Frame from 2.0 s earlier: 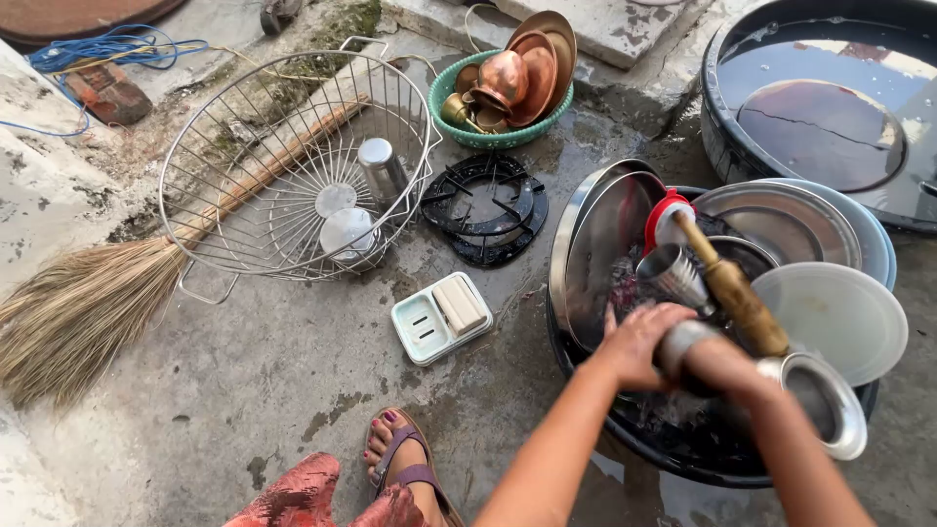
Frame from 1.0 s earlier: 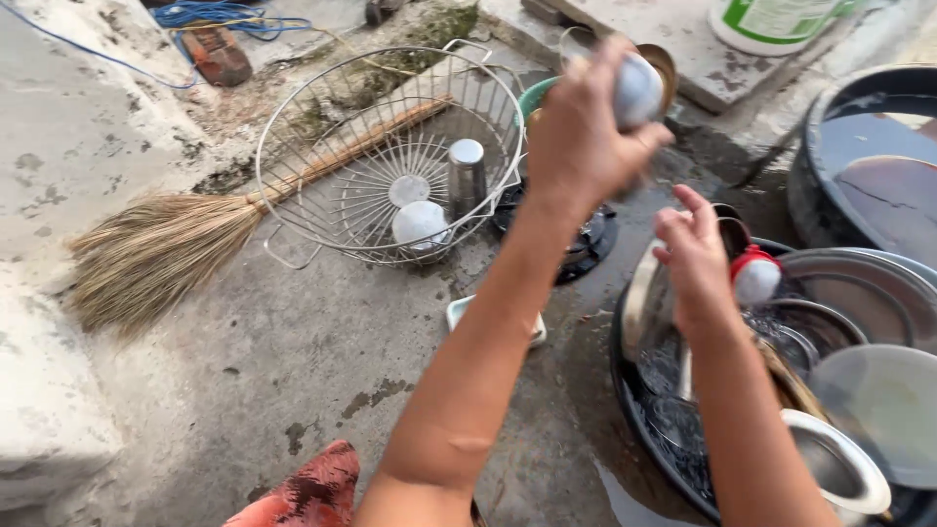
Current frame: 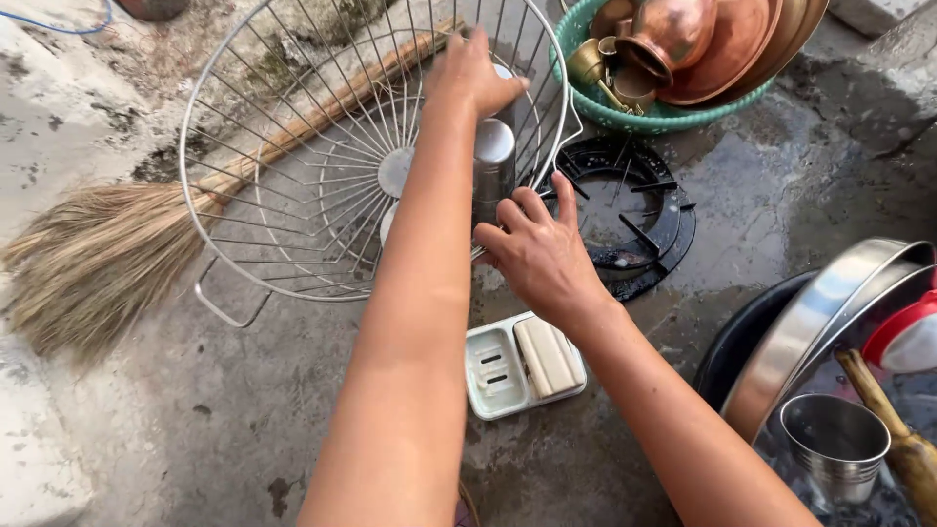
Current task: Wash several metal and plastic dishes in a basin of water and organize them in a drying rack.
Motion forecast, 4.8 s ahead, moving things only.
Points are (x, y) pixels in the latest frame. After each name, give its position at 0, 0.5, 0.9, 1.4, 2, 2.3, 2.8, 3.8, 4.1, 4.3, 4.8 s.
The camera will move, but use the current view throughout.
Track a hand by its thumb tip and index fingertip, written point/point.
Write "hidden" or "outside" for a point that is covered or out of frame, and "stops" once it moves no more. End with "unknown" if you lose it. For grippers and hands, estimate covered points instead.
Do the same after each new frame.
tall steel tumbler: (501, 94) (588, 206) stops
soap dish with soap bar: (524, 365) (524, 365) (522, 359) (293, 359) (263, 374) stops
black stove grates: (619, 217) (619, 217) (619, 217) (619, 217) (654, 233) (756, 144) (917, 186) outside stops
round wire drying basket: (376, 143) (376, 143) (376, 143) (376, 143) (409, 134) (384, 146) (469, 270) (462, 268) stops
small ribbed steel tumbler: (834, 446) (834, 446) (834, 446) (834, 446) (834, 446) (834, 446) (834, 446) (823, 456) (810, 392) (800, 428) (786, 435)
left hand: (524, 94)/(486, 59) (521, 367)/(517, 332) (511, 405)/(502, 300) (310, 409)/(284, 305) (534, 235)/(509, 202) (551, 259)/(525, 243) (675, 402)/(654, 383) (780, 475)/(792, 408) (777, 435)/(765, 370) (801, 396)/(781, 376) (834, 424)/(793, 375)
right hand: (485, 257)/(492, 243) (548, 253)/(481, 211) (551, 336)/(571, 302) (564, 286)/(542, 231) (600, 273)/(629, 242) (823, 70)/(813, 102) unknown

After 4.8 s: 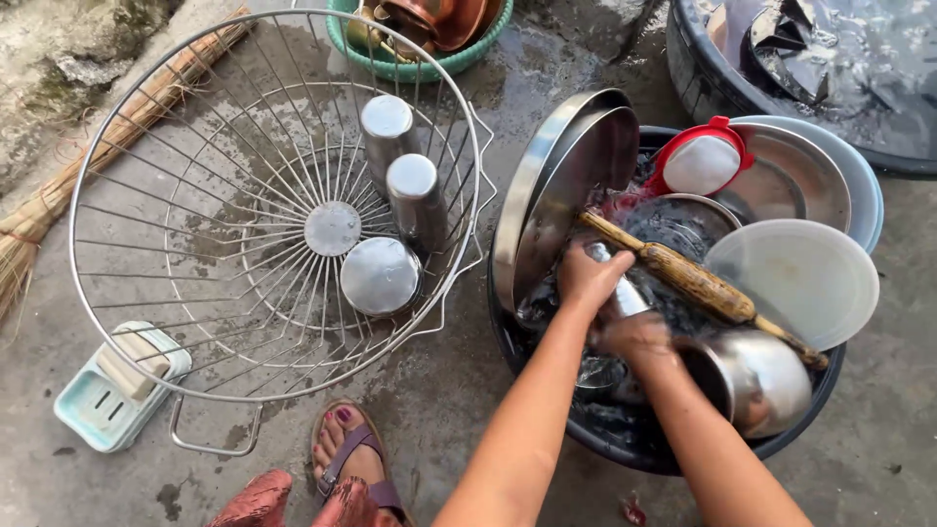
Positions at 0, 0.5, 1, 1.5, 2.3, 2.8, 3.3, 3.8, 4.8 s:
small ribbed steel tumbler: (615, 283) (631, 276) (679, 215) (409, 105) (361, 173) (367, 203) stops
wooden rolling pin: (697, 284) (697, 284) (697, 284) (697, 284) (697, 284) (707, 308) (699, 317) (687, 327) (288, 194)
left hand: (631, 256)/(603, 233) (600, 241)/(595, 248) (712, 211)/(645, 171) (388, 135)/(324, 83) (368, 185)/(363, 169) (583, 212)/(593, 201) (594, 298)/(592, 299) (605, 259)/(595, 244) (265, 230)/(244, 179)
right hand: (585, 320)/(592, 283) (609, 299)/(617, 270) (707, 199)/(670, 194) (477, 60)/(478, 68) (369, 204)/(350, 169) (625, 275)/(646, 233) (628, 328)/(628, 286) (657, 319)/(671, 287) (440, 187)/(418, 153)

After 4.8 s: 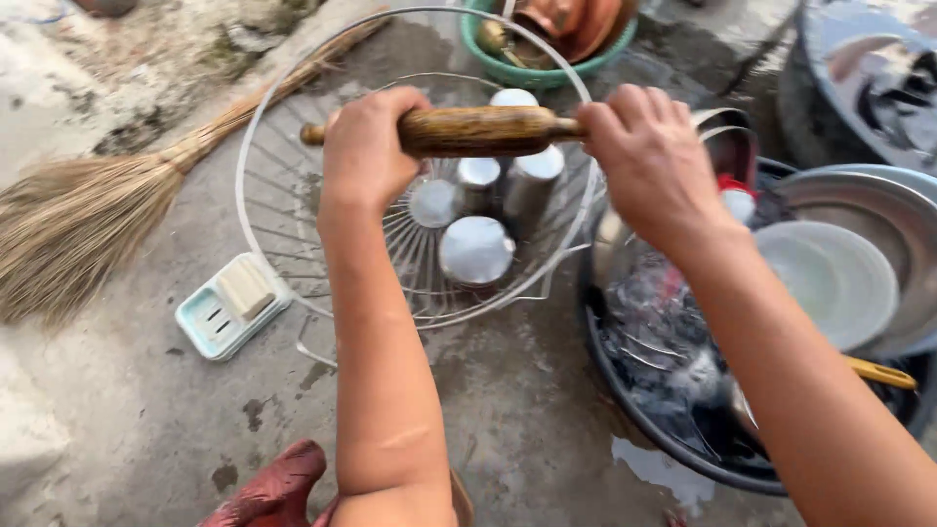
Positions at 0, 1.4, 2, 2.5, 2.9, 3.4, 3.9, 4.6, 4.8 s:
wooden rolling pin: (471, 130) (453, 180) stops
round steel pot with flared rim: (750, 410) (762, 389) (811, 347) (745, 296) (744, 287) (730, 280) (736, 269) (747, 278) (735, 292)
left hand: (429, 164)/(427, 117) (594, 139)/(613, 101) (762, 365)/(782, 298) (760, 315)/(729, 280) (720, 230)/(696, 209) (681, 268)/(686, 239) (670, 306)/(662, 299) (713, 277)/(672, 265) (732, 300)/(685, 248)
right hand: (594, 149)/(585, 116) (726, 417)/(729, 393) (811, 299)/(789, 315) (803, 249)/(729, 259) (821, 243)/(760, 252) (678, 338)/(683, 305) (672, 316)/(686, 290) (666, 330)/(679, 310) (687, 321)/(673, 318)

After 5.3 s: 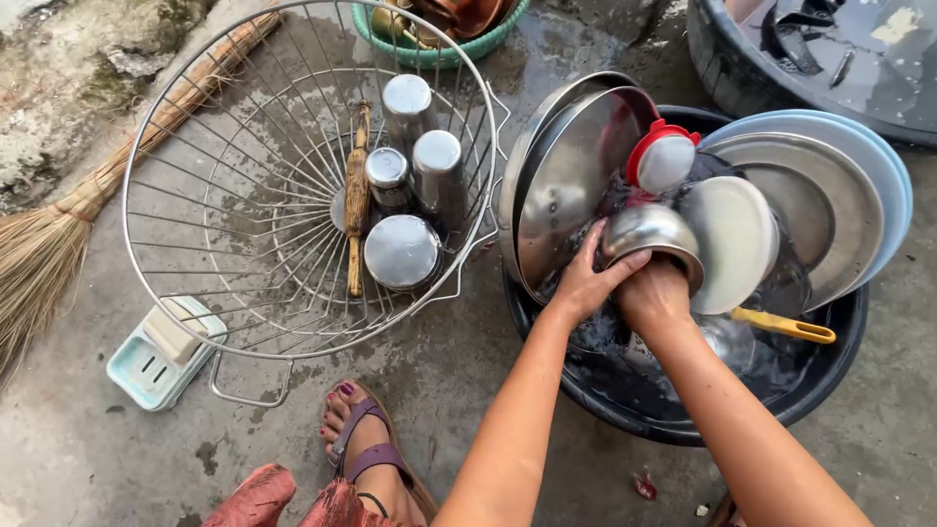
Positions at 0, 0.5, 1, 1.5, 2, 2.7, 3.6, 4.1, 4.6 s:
round steel pot with flared rim: (650, 246) (656, 253) (658, 251) (659, 251) (668, 228) (688, 195) (320, 257) (316, 267) (316, 267)
left hand: (641, 259)/(601, 220) (624, 269)/(604, 231) (622, 274)/(601, 245) (621, 274)/(601, 248) (614, 257)/(609, 225) (697, 279)/(674, 119) (341, 259)/(266, 223) (460, 151)/(447, 116) (642, 272)/(631, 275)
right hand: (620, 273)/(617, 251) (624, 277)/(629, 268) (627, 280)/(633, 267) (635, 277)/(647, 255) (634, 296)/(640, 249) (714, 174)/(679, 156) (361, 285)/(347, 235) (753, 217)/(781, 193) (724, 271)/(751, 280)

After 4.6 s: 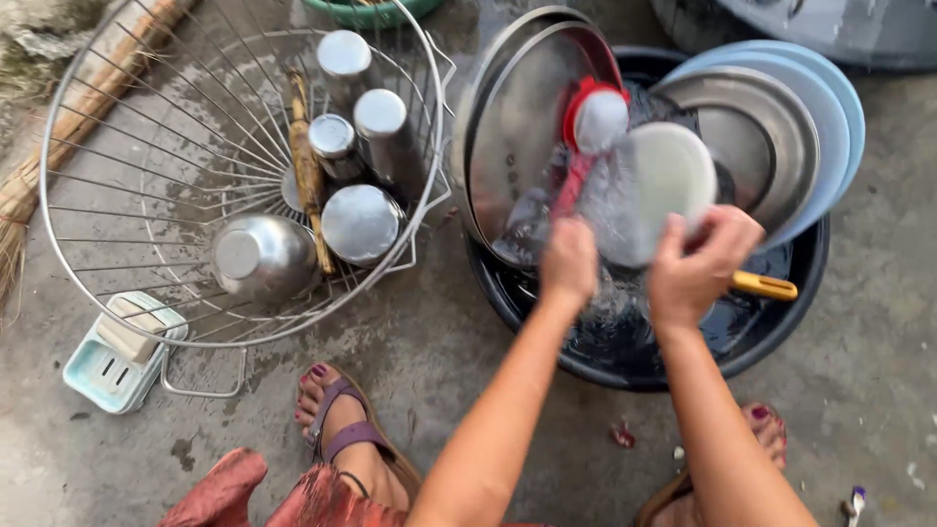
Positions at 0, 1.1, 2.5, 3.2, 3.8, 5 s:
translucent round plastic lid: (653, 190) (532, 162) stops
stack of small steel bowls: hidden (659, 216) (643, 244) (614, 247) (630, 199) (576, 208)
steel saucepan with yellow handle: (736, 280) (736, 280) (720, 213) (668, 303) stops
left hand: (596, 232)/(588, 236) (597, 240)/(613, 203) (651, 292)/(701, 293) (618, 249)/(620, 240) (567, 152)/(586, 184) (565, 186)/(560, 174)
right hand: (675, 225)/(702, 231) (609, 252)/(634, 227) (644, 195)/(673, 177) (646, 217)/(670, 193) (692, 150)/(678, 152) (670, 200)/(659, 218)

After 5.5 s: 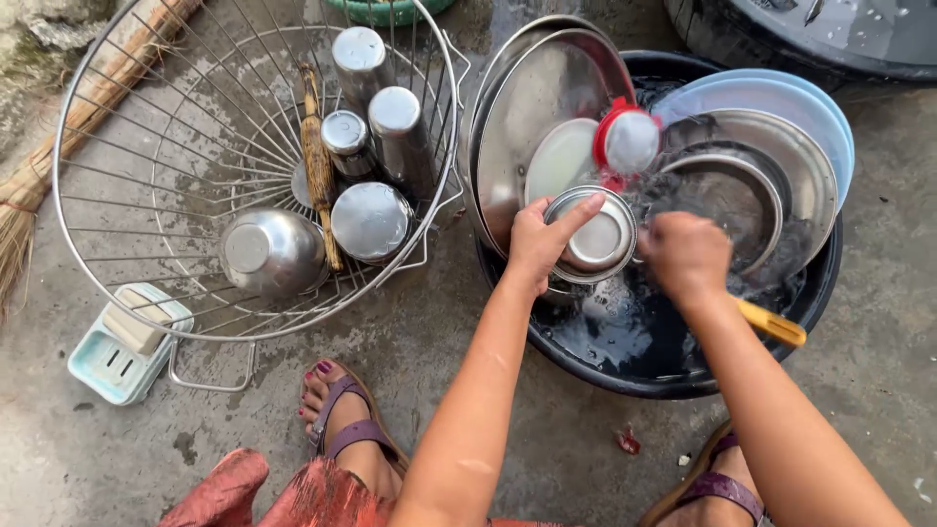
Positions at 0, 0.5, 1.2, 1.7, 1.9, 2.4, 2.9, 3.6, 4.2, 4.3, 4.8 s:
stack of small steel bowls: (593, 233) (617, 271) (578, 235) (573, 191) (592, 182) (610, 198) (579, 199) (630, 162) (131, 98) (176, 149) (249, 199)
left hand: (596, 200)/(585, 200) (644, 213)/(612, 169) (561, 175)/(561, 188) (526, 144)/(542, 174) (544, 140)/(551, 162) (629, 184)/(583, 154) (579, 173)/(549, 161) (634, 186)/(577, 127) (135, 91)/(102, 79) (162, 118)/(151, 128) (234, 184)/(225, 203)
right hand: (654, 230)/(662, 235) (681, 208)/(674, 187) (619, 242)/(614, 213) (676, 178)/(665, 173) (713, 154)/(694, 153) (644, 236)/(660, 228) (643, 211)/(647, 203) (707, 134)/(660, 125) (327, 201)/(330, 149) (341, 236)/(330, 198) (369, 230)/(351, 201)

